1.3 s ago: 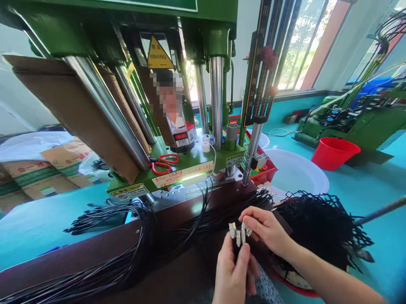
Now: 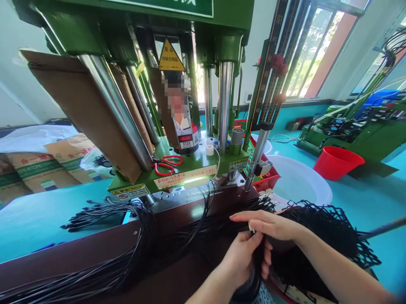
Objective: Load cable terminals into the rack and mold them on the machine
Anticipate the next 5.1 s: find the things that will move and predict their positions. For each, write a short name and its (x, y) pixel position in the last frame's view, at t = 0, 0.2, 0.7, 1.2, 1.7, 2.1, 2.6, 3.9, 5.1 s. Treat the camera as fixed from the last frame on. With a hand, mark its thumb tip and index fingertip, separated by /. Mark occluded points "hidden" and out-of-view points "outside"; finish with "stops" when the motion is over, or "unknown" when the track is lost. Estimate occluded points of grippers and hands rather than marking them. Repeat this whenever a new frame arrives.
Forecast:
bunch of black cables with metal terminals: (255, 245) (254, 245) (225, 229) (242, 236) (238, 234) (235, 233) (226, 232) hidden (219, 226)
long metal terminal rack: hidden hidden (222, 186) (244, 213) (241, 213) (241, 213) (240, 216) (237, 218) (238, 220)
left hand: (263, 228)/(271, 246) (254, 222)/(265, 239) (229, 219)/(233, 229) (256, 230)/(247, 238) unknown
right hand: (250, 221)/(234, 220) (244, 225)/(228, 223) (233, 195)/(228, 193) (256, 223)/(247, 213) (252, 226)/(244, 215) (253, 225)/(244, 215) (252, 227)/(243, 217) (250, 229)/(242, 220) (253, 231)/(243, 221)

